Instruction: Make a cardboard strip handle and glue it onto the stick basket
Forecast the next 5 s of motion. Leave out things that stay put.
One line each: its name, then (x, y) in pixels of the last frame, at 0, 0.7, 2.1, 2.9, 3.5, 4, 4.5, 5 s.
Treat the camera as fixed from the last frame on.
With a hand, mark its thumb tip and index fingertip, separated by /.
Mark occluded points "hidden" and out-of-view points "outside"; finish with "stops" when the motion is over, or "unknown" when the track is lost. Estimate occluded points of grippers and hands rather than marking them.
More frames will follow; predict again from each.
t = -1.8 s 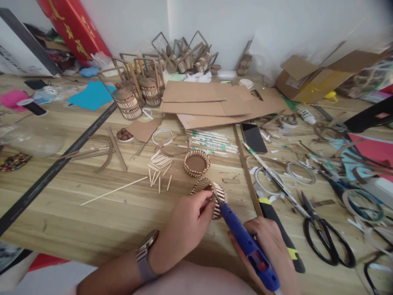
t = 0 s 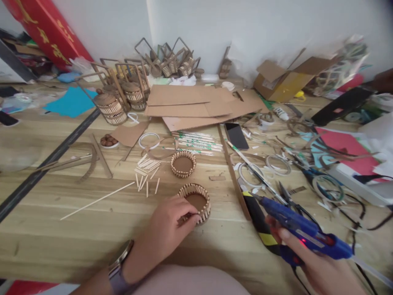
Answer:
blue hot glue gun: (300, 229) (297, 207) (293, 210) (291, 202) (283, 199) (280, 198) stops
long cardboard strip: (232, 170) (232, 170) (232, 170) (232, 170) (232, 170) (231, 169) (243, 170) (194, 138)
round stick basket: (194, 203) (192, 196) (193, 183) stops
left hand: (196, 215)/(197, 221) (193, 215)/(195, 217) (194, 198)/(197, 194) (191, 202)/(195, 200) (192, 203)/(194, 201) (189, 202)/(194, 201) (191, 199)/(192, 200) (191, 199)/(194, 199)
right hand: (274, 226)/(270, 222) (293, 226)/(285, 211) (275, 211)/(276, 208) (277, 205)/(278, 202) (271, 195)/(280, 212) (237, 185)/(242, 190) (238, 186)/(240, 188) (200, 200)/(198, 199)

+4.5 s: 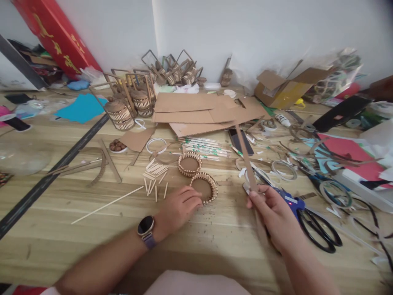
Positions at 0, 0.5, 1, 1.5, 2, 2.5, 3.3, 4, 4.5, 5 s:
blue hot glue gun: (290, 203) (290, 203) (290, 203) (290, 203) (290, 203) (290, 203) (290, 203) (289, 203) (268, 242) (259, 239)
long cardboard strip: (251, 175) (201, 145) (206, 146) (265, 131) (235, 175) (227, 197) (238, 200) (244, 184) stops
round stick basket: (203, 188) (203, 189) (204, 193) (205, 195) (205, 197) (205, 202) (205, 202) (205, 202) (206, 196) (206, 198)
left hand: (201, 204)/(201, 205) (202, 204)/(203, 204) (198, 204)/(204, 204) (198, 204)/(198, 205) (203, 209)/(207, 204) (232, 242)/(235, 229) (200, 238)/(200, 251) (168, 209)/(173, 205) (206, 207)/(205, 203) (207, 204)/(205, 203)
right hand: (247, 190)/(249, 193) (209, 204)/(207, 204) (215, 200)/(213, 197) (236, 192)/(238, 202) (225, 193)/(225, 203) (230, 233)/(220, 222) (225, 224)/(226, 204) (279, 207)/(297, 207) (251, 246)/(243, 238) (243, 238)/(238, 234)

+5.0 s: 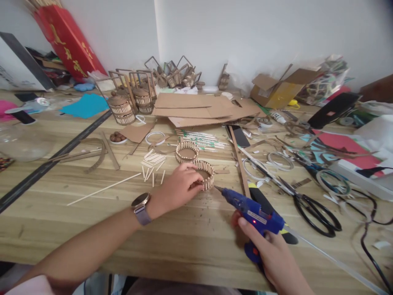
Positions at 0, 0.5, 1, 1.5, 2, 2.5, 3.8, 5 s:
blue hot glue gun: (255, 218) (247, 222) (242, 221) (240, 221) (239, 222) (240, 221) (237, 219) (239, 217)
round stick basket: (201, 175) (197, 176) (194, 177) stops
left hand: (203, 187)/(201, 187) (196, 184)/(197, 184) stops
right hand: (239, 216)/(234, 218) (234, 220)/(231, 231) (229, 219)/(228, 232) (228, 218)/(227, 234) (227, 219)/(227, 233) (226, 220)/(229, 233) (223, 217)/(222, 225) (226, 215)/(223, 224)

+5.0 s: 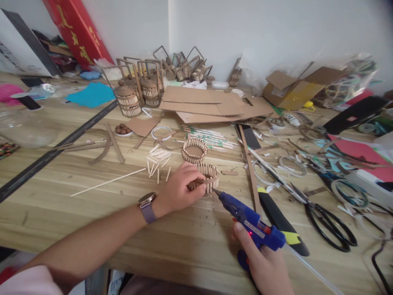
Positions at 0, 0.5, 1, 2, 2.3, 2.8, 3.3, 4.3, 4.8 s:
blue hot glue gun: (252, 225) (254, 227) (248, 220) (253, 219) (253, 219) (254, 219) (250, 233) (252, 232) (267, 224)
right hand: (235, 221)/(231, 228) (236, 223)/(232, 230) (231, 215)/(227, 222) (235, 213)/(234, 230) (236, 213)/(233, 228) (236, 215)/(234, 227) (234, 229)/(232, 234) (235, 228)/(233, 236) (254, 234)/(244, 223)

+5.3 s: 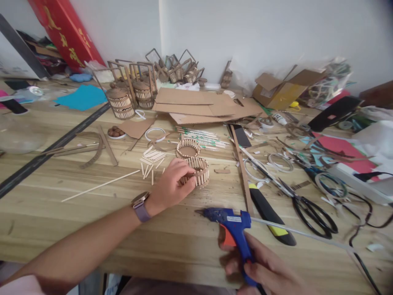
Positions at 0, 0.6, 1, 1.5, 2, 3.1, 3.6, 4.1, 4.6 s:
long cardboard strip: (242, 169) (242, 171) (253, 164) (258, 167) (256, 173) (308, 158) (299, 142) (295, 130) (298, 122)
round stick basket: (196, 172) (206, 176) (211, 174) (214, 172) (214, 171) stops
left hand: (195, 176)/(195, 180) (206, 186)/(207, 188) (211, 186)/(212, 188) (211, 184)/(213, 186) (214, 183)/(215, 185) (213, 181)/(213, 184) (213, 181)/(214, 184) (212, 182)/(213, 185) (218, 187)/(212, 184)
right hand: (238, 256)/(222, 240) (243, 189)/(250, 201) (257, 174)/(262, 189) (264, 183)/(263, 194) (259, 193)/(256, 194) (226, 184)/(224, 187) (224, 181)/(223, 184) (223, 179)/(227, 185) (222, 179)/(230, 186)

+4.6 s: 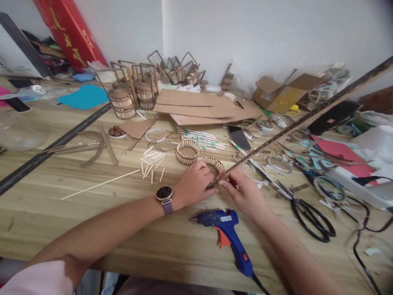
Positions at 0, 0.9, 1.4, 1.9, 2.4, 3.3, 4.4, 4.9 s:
long cardboard strip: (295, 125) (296, 114) (295, 115) (296, 117) (291, 122) (299, 112) (303, 116) (307, 115)
round stick basket: (188, 152) (188, 152) (188, 152) (188, 152) (189, 152) (215, 163) stops
left hand: (217, 188)/(210, 185) (218, 188)/(211, 185) (216, 191)/(210, 187) (215, 193)/(209, 184) (189, 160)/(186, 159) (200, 166)/(205, 174) (200, 168)/(205, 174) (205, 188)/(204, 143)
right hand: (221, 180)/(228, 187) (221, 181)/(219, 186) (220, 182)/(218, 186) (220, 183)/(216, 186) (219, 183)/(214, 185) (230, 175)/(225, 175) (232, 176)/(226, 177) (229, 177)/(222, 175)

